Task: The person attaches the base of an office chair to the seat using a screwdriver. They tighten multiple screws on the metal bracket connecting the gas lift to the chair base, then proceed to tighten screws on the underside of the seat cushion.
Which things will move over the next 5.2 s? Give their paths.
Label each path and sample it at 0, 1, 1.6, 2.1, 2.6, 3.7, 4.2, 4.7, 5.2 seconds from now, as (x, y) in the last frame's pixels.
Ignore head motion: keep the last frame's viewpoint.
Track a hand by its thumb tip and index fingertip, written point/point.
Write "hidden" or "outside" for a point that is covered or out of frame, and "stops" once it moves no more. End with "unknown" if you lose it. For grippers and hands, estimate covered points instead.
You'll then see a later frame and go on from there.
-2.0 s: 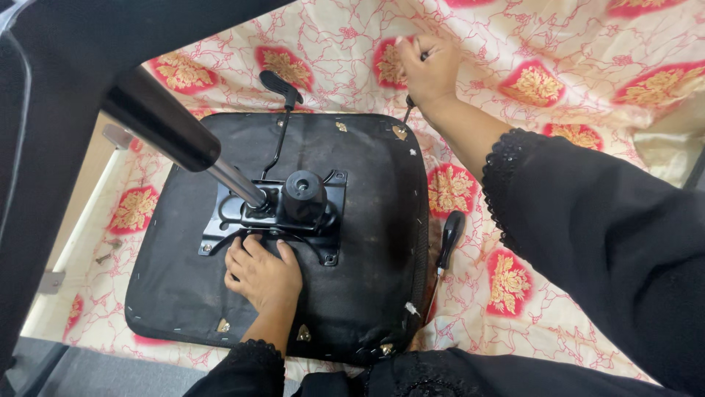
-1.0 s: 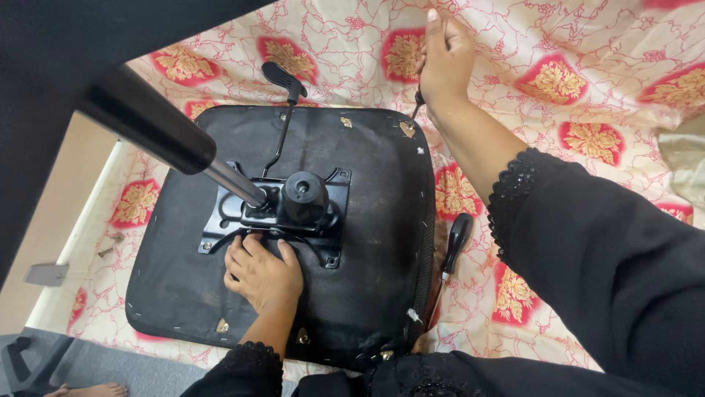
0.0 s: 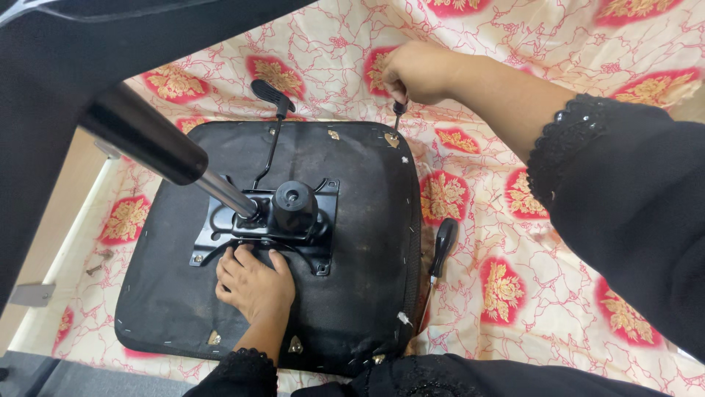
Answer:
red and black screwdriver: (400, 105) (394, 105) (396, 110) (395, 107) (393, 113) (397, 106) (404, 107) (402, 102) (399, 89)
right hand: (408, 95)/(401, 95) (402, 99)/(390, 98) (394, 100)/(385, 91) (395, 109)/(384, 93) (381, 105)/(383, 76) (386, 88)/(400, 75) (397, 95)/(396, 79) (402, 106)/(396, 86) (401, 83)/(393, 76)

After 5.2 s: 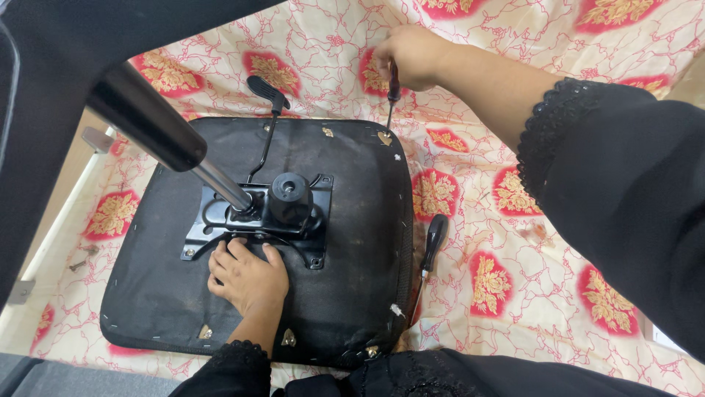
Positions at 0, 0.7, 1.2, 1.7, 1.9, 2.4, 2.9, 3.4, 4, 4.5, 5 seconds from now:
red and black screwdriver: (393, 89) (397, 99) (393, 105) (397, 107) (399, 102) (379, 206) stops
right hand: (397, 83)/(389, 75) (396, 92)/(390, 80) (393, 109)/(384, 87) (403, 94)/(398, 94) (419, 86)/(415, 84) (388, 233)/(402, 226) (381, 140)/(395, 133) (390, 140)/(381, 140) (385, 138)/(391, 137) (386, 143)/(383, 142) (386, 140)/(385, 129)

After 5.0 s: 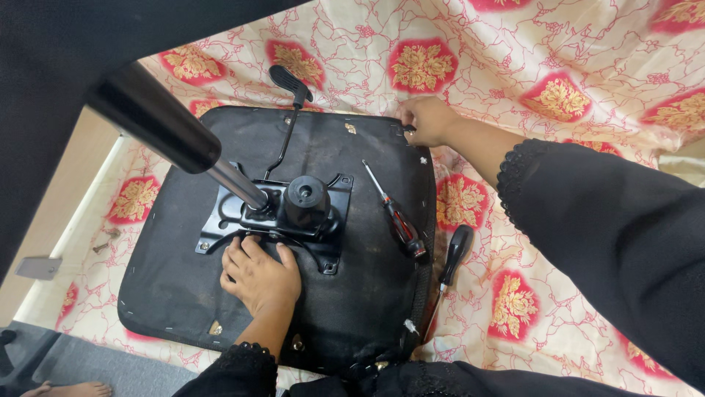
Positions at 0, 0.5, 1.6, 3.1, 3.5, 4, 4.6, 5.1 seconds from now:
right hand: (409, 137)/(409, 125) (409, 136)/(420, 131) (411, 139)/(407, 136) (404, 144)/(410, 122) (402, 137)/(419, 125) (406, 138)/(413, 110) (411, 134)/(419, 130) (409, 138)/(423, 126)

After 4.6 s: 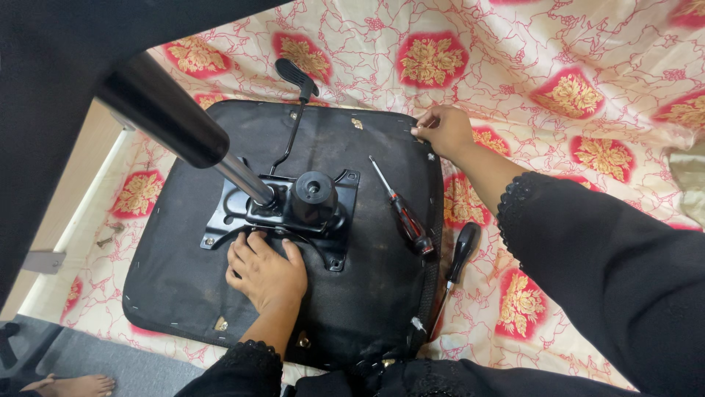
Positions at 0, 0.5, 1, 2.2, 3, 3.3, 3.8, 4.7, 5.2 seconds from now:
red and black screwdriver: (403, 212) (403, 212) (403, 212) (397, 195) (404, 116) (385, 87) (394, 92) (390, 93) (368, 88)
metal screw: (421, 128) (423, 128) (422, 127) hidden (402, 192) stops
right hand: (417, 134)/(425, 130) (415, 137)/(430, 126) (413, 135)/(429, 132) (397, 216)/(409, 188) (411, 112)/(407, 101) (394, 78)/(395, 69) (400, 83)/(400, 76) (392, 85)/(395, 78) (384, 80)/(366, 81)

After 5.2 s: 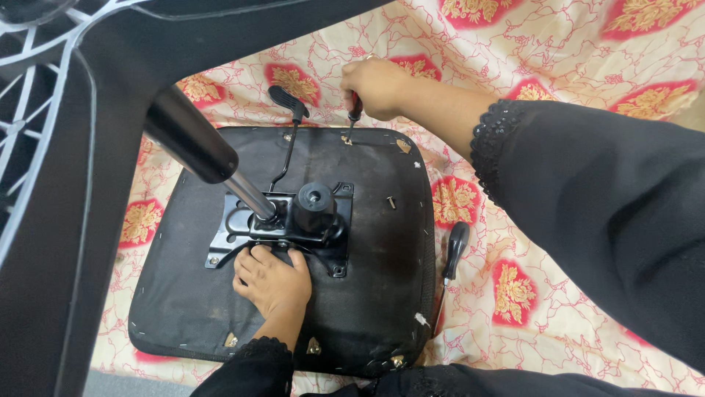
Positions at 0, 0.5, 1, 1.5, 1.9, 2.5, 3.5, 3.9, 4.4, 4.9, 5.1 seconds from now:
right hand: (371, 102)/(355, 104) (379, 99)/(375, 87) (338, 96)/(342, 82) (361, 101)/(361, 102) (372, 98)/(376, 92) (356, 89)/(364, 66) (345, 105)/(353, 88) (358, 101)/(356, 84) (356, 86)/(360, 80) (360, 91)/(366, 80) (368, 93)/(372, 90)

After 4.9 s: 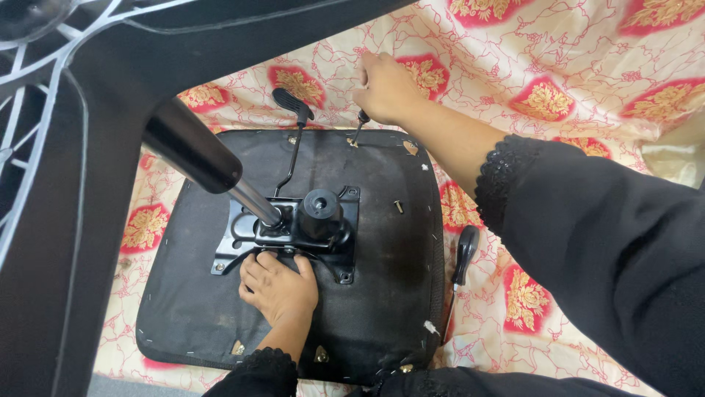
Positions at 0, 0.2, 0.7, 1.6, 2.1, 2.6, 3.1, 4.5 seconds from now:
right hand: (361, 93)/(367, 81) (369, 94)/(374, 91) (365, 99)/(371, 89) (367, 110)/(361, 91) (365, 114)/(354, 100) (377, 113)/(359, 107) (379, 110)/(362, 105) (385, 104)/(373, 98)

